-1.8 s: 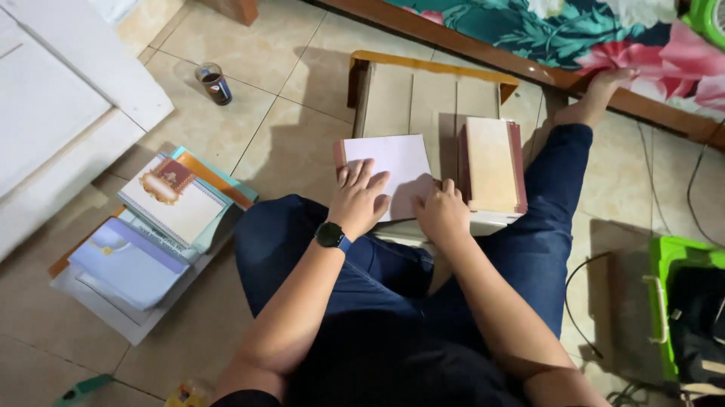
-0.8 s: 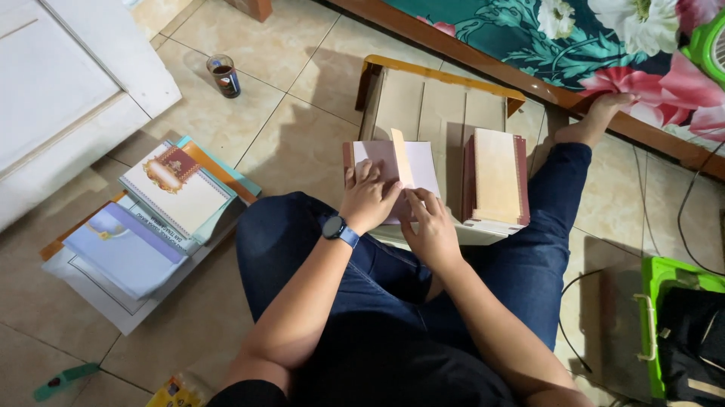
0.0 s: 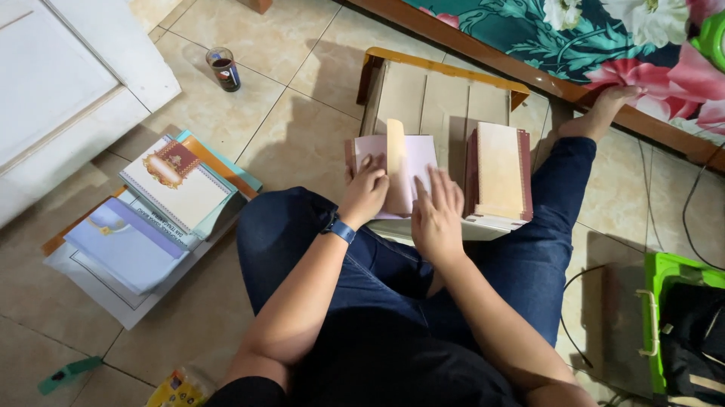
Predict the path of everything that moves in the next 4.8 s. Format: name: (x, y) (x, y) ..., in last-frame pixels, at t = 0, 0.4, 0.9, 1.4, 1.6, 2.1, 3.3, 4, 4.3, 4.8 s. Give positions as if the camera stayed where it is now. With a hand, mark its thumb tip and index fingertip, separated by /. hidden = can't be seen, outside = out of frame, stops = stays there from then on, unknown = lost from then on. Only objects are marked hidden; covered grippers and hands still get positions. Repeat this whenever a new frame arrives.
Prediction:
cream card with maroon border: (387, 172) (370, 174) (367, 178) (360, 188) (351, 201) (349, 197) (497, 170) stops
cream card with maroon border: hidden hidden hidden (422, 171) (422, 171) (422, 171) (409, 175) (384, 175) (372, 168) (366, 175)
left hand: (386, 179)/(388, 176) (376, 175)/(374, 141) (375, 178)/(373, 157) (376, 198)/(384, 170) (369, 202)/(357, 172) (341, 181)/(338, 179) (444, 180)/(439, 155) (383, 199)/(380, 183) (380, 174)/(380, 154) (370, 181)/(372, 158)
right hand: (416, 203)/(416, 178) (397, 208)/(385, 191) (395, 180)/(386, 149) (428, 188)/(437, 158) (430, 189)/(437, 159) (427, 195)/(419, 178) (515, 188)/(538, 167) (415, 197)/(421, 169) (380, 222)/(385, 188) (388, 183)/(381, 160)

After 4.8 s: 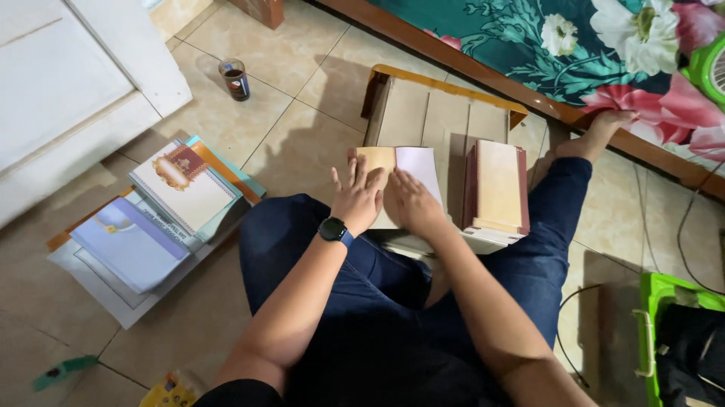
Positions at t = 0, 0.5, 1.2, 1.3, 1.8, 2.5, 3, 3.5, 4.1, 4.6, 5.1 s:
cream card with maroon border: (376, 187) (380, 184) (351, 196) (363, 198) (453, 176) (504, 185) (506, 193) stops
cream card with maroon border: hidden hidden (523, 199) (523, 199) (523, 199) (523, 199) (437, 200) (408, 193) (410, 192) (380, 192) (382, 190)
left hand: (379, 193)/(382, 171) (381, 193)/(384, 169) (373, 196)/(373, 180) (369, 185)/(368, 180) (429, 172)/(432, 163) (504, 207)/(474, 181) (406, 209)/(406, 184) (410, 238)/(403, 189) (414, 216)/(401, 200) (371, 182)/(375, 148) (383, 192)/(384, 175)
right hand: (396, 195)/(390, 173) (406, 221)/(399, 193) (422, 229)/(431, 192) (422, 228)/(429, 193) (455, 215)/(481, 186) (512, 205)/(533, 197) (425, 226)/(453, 205) (427, 217)/(449, 205) (467, 193)/(448, 179) (397, 219)/(393, 203) (389, 178)/(390, 149)

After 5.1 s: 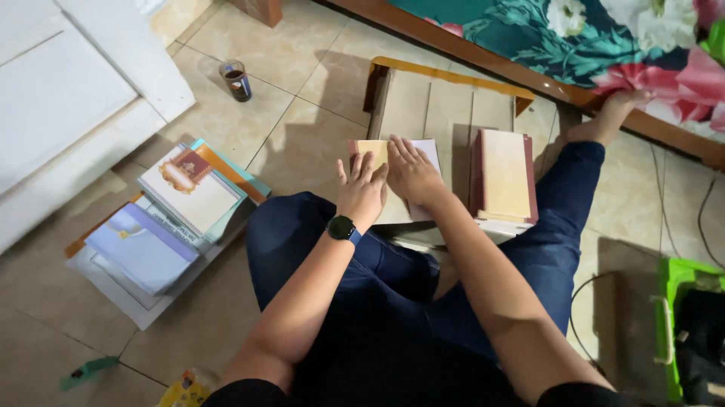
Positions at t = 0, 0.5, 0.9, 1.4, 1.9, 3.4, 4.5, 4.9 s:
cream card with maroon border: (381, 181) (390, 187) (382, 196) (367, 198) (404, 189) (517, 176) stops
cream card with maroon border: hidden hidden (463, 178) (463, 178) (463, 178) (409, 184) (407, 181) (395, 177)
left hand: (385, 184)/(386, 166) (395, 195)/(404, 178) (390, 215)/(397, 183) (382, 183)/(355, 152) (382, 163)/(377, 157) (407, 200)/(410, 182) (415, 213)/(410, 186) (395, 190)/(401, 166)
right hand: (391, 169)/(391, 140) (417, 224)/(410, 193) (434, 224)/(431, 178) (432, 223)/(427, 185) (437, 194)/(428, 184) (433, 212)/(452, 194) (439, 204)/(448, 174) (406, 218)/(407, 190)

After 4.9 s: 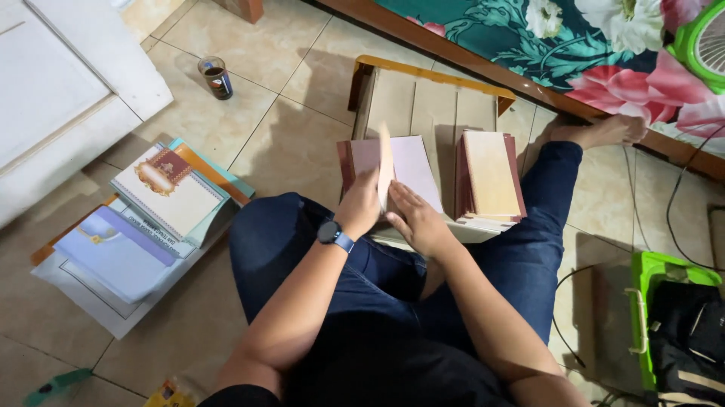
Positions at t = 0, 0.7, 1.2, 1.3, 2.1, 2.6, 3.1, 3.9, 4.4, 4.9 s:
cream card with maroon border: (379, 173) (373, 179) (374, 181) (376, 180) (400, 185) (388, 193) (531, 168) (534, 170) hidden hidden
left hand: (379, 188)/(384, 164) (380, 190)/(376, 164) (383, 192)/(377, 166) (381, 194)/(377, 168) (382, 216)/(399, 177) (361, 172)/(371, 159) (448, 162)/(438, 139) (502, 188)/(472, 161) (488, 189)/(455, 168) (493, 183)/(453, 147)
right hand: (389, 215)/(390, 188) (382, 174)/(382, 142) (389, 228)/(392, 196) (392, 221)/(389, 194) (416, 210)/(429, 171) (426, 205)/(438, 173) (480, 190)/(511, 163) (507, 194)/(519, 181) (503, 189)/(498, 197) (496, 197)/(505, 179)

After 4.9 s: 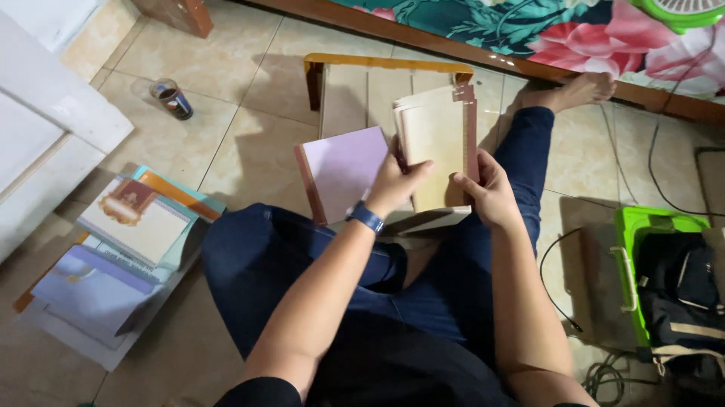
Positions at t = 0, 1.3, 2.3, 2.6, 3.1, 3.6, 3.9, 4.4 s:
stack of folded cream and maroon cards: (437, 147) (364, 167) (365, 164) (358, 162) (365, 143) (373, 157) (372, 156) (434, 139)
left hand: (445, 163)/(405, 131) (349, 185)/(322, 153) (347, 187)/(323, 162) (339, 189)/(319, 156) (367, 176)/(336, 143) (368, 186)/(338, 171) (368, 186)/(339, 167) (440, 157)/(409, 151)
right hand: (451, 175)/(458, 156) (390, 183)/(400, 141) (426, 125)/(417, 92) (354, 190)/(346, 148) (365, 165)/(384, 162) (372, 181)/(378, 164) (374, 185)/(378, 173) (444, 159)/(451, 148)

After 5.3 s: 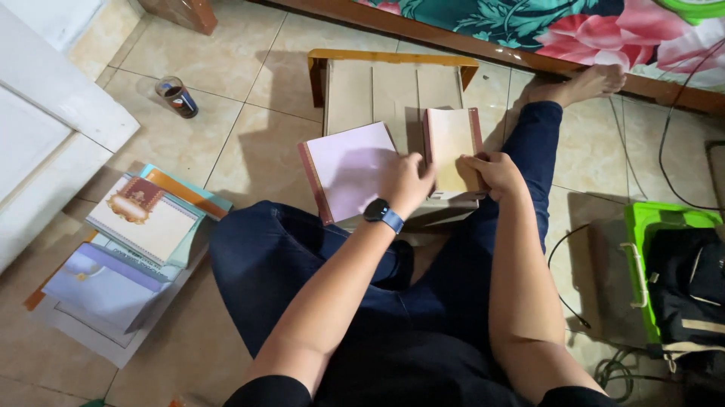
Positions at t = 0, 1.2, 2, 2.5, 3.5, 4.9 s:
cream card with maroon border: (351, 172) (348, 168) (346, 164) (320, 176) (323, 175) (435, 159)
left hand: (435, 164)/(424, 166) (357, 186)/(349, 159) (373, 194)/(356, 179) (338, 174)/(331, 141) (342, 175)/(328, 151) (405, 155)/(396, 140)
right hand: (467, 157)/(474, 161) (364, 183)/(360, 149) (425, 151)/(424, 135) (369, 198)/(354, 180) (372, 217)/(354, 187) (440, 182)/(466, 144)

